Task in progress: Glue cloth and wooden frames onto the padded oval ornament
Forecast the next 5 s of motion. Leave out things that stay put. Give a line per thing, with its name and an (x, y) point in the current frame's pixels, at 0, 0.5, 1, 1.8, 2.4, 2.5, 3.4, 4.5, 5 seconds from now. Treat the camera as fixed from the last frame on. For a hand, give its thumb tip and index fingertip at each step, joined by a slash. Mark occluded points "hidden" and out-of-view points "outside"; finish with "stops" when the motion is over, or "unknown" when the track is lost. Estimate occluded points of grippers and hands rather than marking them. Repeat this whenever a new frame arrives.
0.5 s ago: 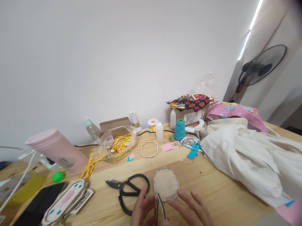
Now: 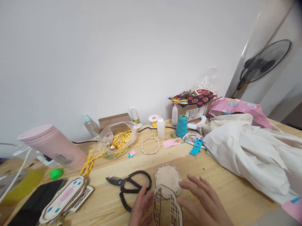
wooden lattice frame: (167, 208) (172, 196) (169, 180) stops
right hand: (185, 207)/(175, 198) (187, 209)/(178, 173) (180, 189)/(172, 165) (181, 190)/(171, 166) (181, 191)/(171, 168) (181, 191)/(171, 167) (181, 191)/(171, 167) (181, 200)/(171, 167) (181, 197)/(171, 167)

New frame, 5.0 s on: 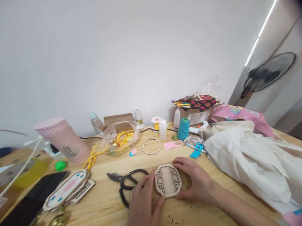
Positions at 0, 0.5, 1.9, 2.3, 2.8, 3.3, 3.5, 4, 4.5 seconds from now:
wooden lattice frame: (168, 180) (163, 176) (155, 153) (155, 153) (155, 152) (153, 151) (153, 151) (151, 151) (144, 147)
cloth-covered padded oval ornament: (168, 180) (163, 176) (155, 152) (155, 153) (155, 152) (154, 151) (153, 151) (152, 151) (144, 147)
left hand: (159, 195)/(155, 172) (157, 176)/(156, 163) (151, 153)/(154, 144) (150, 152)/(153, 146) (148, 147)/(149, 144) (146, 146)/(146, 142) (145, 146)/(146, 143) (144, 146)/(145, 143) (137, 143)/(137, 139)
right hand: (179, 198)/(171, 168) (184, 181)/(172, 176) (159, 146)/(154, 145) (158, 148)/(154, 141) (158, 144)/(155, 139) (160, 144)/(157, 137) (161, 144)/(156, 139) (157, 145)/(154, 136) (154, 155)/(153, 134)

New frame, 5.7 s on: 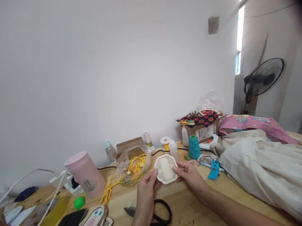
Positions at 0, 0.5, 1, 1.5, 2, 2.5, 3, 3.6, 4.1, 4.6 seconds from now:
wooden lattice frame: (166, 169) (166, 167) (167, 166) (166, 165) (165, 167) (169, 172) (171, 178) (169, 181) (169, 170) (169, 166)
cloth-covered padded oval ornament: (166, 169) (166, 167) (167, 166) (166, 165) (165, 167) (169, 172) (171, 178) (169, 181) (169, 170) (169, 166)
left hand: (158, 169)/(162, 167) (163, 172)/(163, 168) (164, 172)/(163, 168) (167, 175)/(163, 166) (161, 170)/(162, 166) (163, 172)/(162, 167) (166, 173)/(165, 169) (162, 171)/(164, 168) (161, 171)/(166, 169) (166, 173)/(166, 169)
right hand: (172, 166)/(167, 162) (172, 169)/(167, 164) (171, 176)/(167, 165) (171, 169)/(166, 168) (174, 164)/(168, 170) (174, 163)/(167, 163) (173, 168)/(167, 167) (170, 172)/(165, 171) (171, 170)/(167, 168) (170, 177)/(169, 167)

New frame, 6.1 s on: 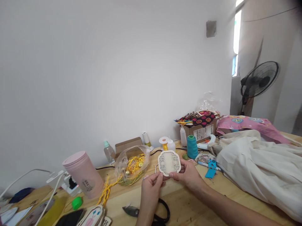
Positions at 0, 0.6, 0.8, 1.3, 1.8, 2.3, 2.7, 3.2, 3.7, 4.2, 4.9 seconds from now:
left hand: (166, 172)/(169, 172) (166, 173)/(169, 176) (166, 174)/(169, 178) (155, 167)/(158, 179) (166, 172)/(171, 175) (165, 174)/(167, 184) (165, 173)/(168, 182) (167, 174)/(169, 183) (163, 170)/(168, 168) (165, 174)/(164, 166) (166, 174)/(165, 166)
right hand: (169, 175)/(168, 162) (169, 176)/(168, 166) (169, 176)/(168, 168) (169, 176)/(171, 169) (170, 173)/(170, 167) (171, 176)/(171, 176) (171, 175)/(171, 173) (171, 177)/(171, 177) (170, 176)/(172, 177) (170, 168)/(173, 178) (173, 160)/(176, 172)

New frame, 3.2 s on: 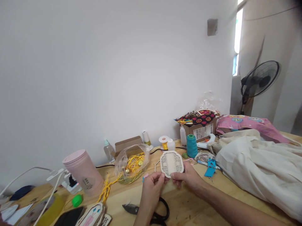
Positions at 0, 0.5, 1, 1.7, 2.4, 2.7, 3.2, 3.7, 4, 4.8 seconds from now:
wooden lattice frame: (172, 164) (170, 166) (167, 163) (167, 166) (173, 177) (173, 182) (167, 171) hidden hidden hidden
cloth-covered padded oval ornament: (172, 164) (170, 166) (167, 163) (167, 166) (173, 177) (173, 182) (167, 171) (167, 176) (169, 178) (166, 186)
left hand: (166, 173)/(169, 181) (162, 169)/(167, 166) (165, 172)/(163, 165) (166, 173)/(164, 165) (166, 171)/(168, 165) (168, 172)/(168, 167) (158, 167)/(158, 160) (154, 172)/(153, 164) (166, 172)/(164, 164) (160, 173)/(169, 160)
right hand: (170, 176)/(171, 175) (170, 174)/(171, 176) (170, 167)/(173, 176) (173, 159)/(175, 171) (172, 161)/(171, 170) (169, 167)/(167, 170) (168, 168)/(164, 164) (157, 225)/(145, 187) (155, 213)/(143, 188) (159, 208)/(151, 172)

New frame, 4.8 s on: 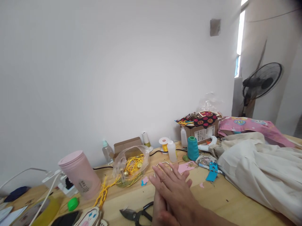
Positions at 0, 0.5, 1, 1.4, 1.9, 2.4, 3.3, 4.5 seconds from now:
wooden lattice frame: hidden hidden (173, 172) (165, 176) (166, 180) (171, 185) (177, 187) (168, 176)
cloth-covered padded oval ornament: (165, 191) (163, 197) (173, 172) (165, 176) (166, 180) (171, 185) (177, 187) (168, 176)
left hand: (160, 178)/(169, 164) (150, 170)/(170, 166) (150, 168)/(159, 166) (160, 171)/(163, 166) (159, 171)/(162, 166) (166, 172)/(168, 170) (169, 175)/(170, 173) (164, 175)/(164, 169)
right hand: (158, 217)/(150, 177) (158, 219)/(153, 175) (178, 157)/(164, 164) (171, 164)/(162, 169) (170, 167)/(166, 174) (169, 168)/(168, 173) (169, 169)/(170, 172) (171, 164)/(171, 172)

